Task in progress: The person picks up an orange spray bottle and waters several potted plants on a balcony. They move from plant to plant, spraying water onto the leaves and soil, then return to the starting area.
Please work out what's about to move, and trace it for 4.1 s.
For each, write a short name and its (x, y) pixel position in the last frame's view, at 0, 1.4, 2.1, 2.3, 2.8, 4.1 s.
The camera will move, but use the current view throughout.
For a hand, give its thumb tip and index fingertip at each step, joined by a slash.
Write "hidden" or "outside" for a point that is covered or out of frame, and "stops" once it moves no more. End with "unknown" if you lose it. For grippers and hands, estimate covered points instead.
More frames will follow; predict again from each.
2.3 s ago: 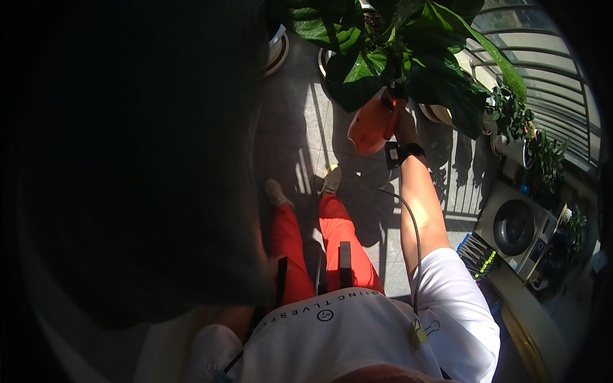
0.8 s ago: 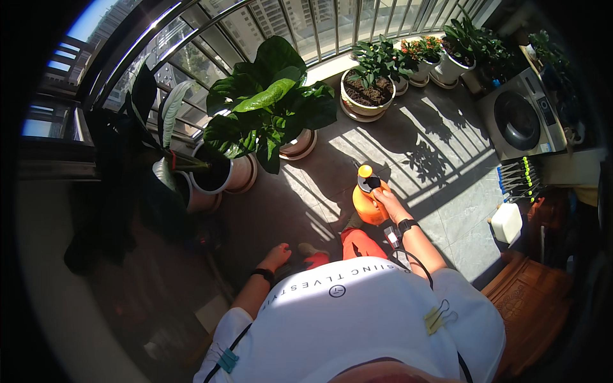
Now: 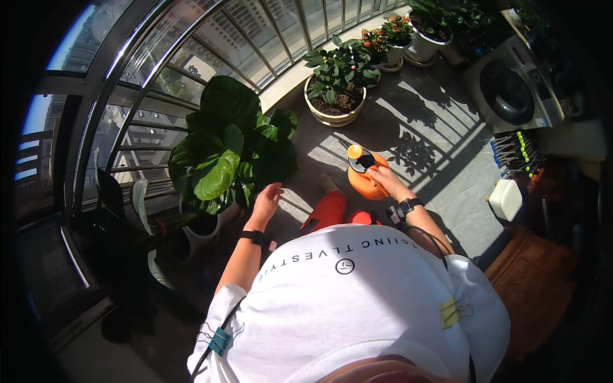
orange spray bottle: (367, 174) (337, 113) (303, 121) (300, 120) (295, 118) (300, 123)
left hand: (278, 195)/(281, 183) (269, 131)/(269, 135) (256, 143)/(258, 146) stops
right hand: (369, 170)/(370, 177) (331, 123)/(337, 129) (286, 130)/(293, 137) (282, 128)/(288, 134) (276, 127)/(283, 132) (282, 134)/(289, 138)

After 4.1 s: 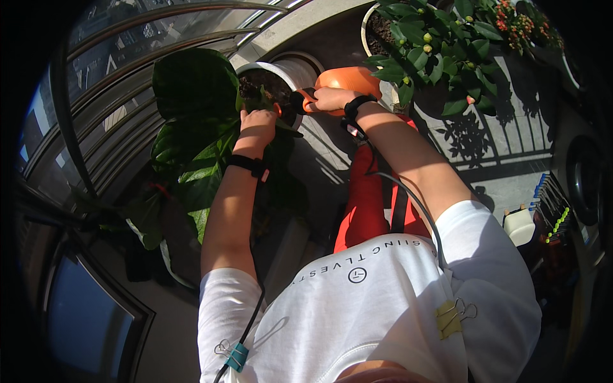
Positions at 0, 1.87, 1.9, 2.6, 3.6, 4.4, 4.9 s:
orange spray bottle: (340, 89) (344, 92) (345, 92) (354, 121) (306, 180) (298, 173) (277, 187)
left hand: (266, 123)/(272, 122) (273, 120)/(277, 118) (273, 120)/(277, 118) (294, 158)/(297, 146) (342, 258)/(338, 253) (346, 262)/(344, 257) (339, 259)/(338, 255)
right hand: (307, 108)/(319, 105) (314, 108)/(322, 107) (316, 109)/(323, 109) (358, 128)/(363, 132) (301, 166)/(298, 159) (285, 165)/(288, 157) (271, 178)/(269, 175)

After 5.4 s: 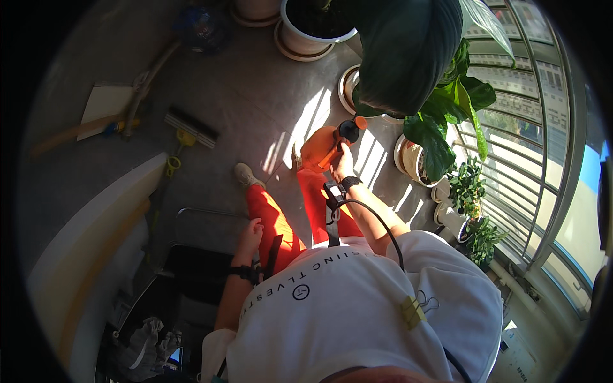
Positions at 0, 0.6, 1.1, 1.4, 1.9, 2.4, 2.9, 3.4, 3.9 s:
orange spray bottle: (324, 146) (301, 99) (331, 89) (330, 94) (330, 90) (330, 91) (322, 101) (344, 132) (386, 166)
left hand: (260, 227)/(259, 219) (247, 233)/(248, 227) (246, 232)/(248, 227) (246, 230)/(248, 226) (243, 232)/(246, 226) (235, 231)/(238, 227) (218, 233)/(221, 227) (193, 226)/(194, 219) (181, 219)/(181, 210)
right hand: (343, 137)/(336, 135) (335, 90)/(326, 88) (370, 76)/(362, 76) (371, 82)/(360, 81) (369, 78)/(362, 76) (369, 80)/(362, 80) (361, 100)/(353, 97) (390, 133)/(381, 127) (432, 170)/(420, 159)

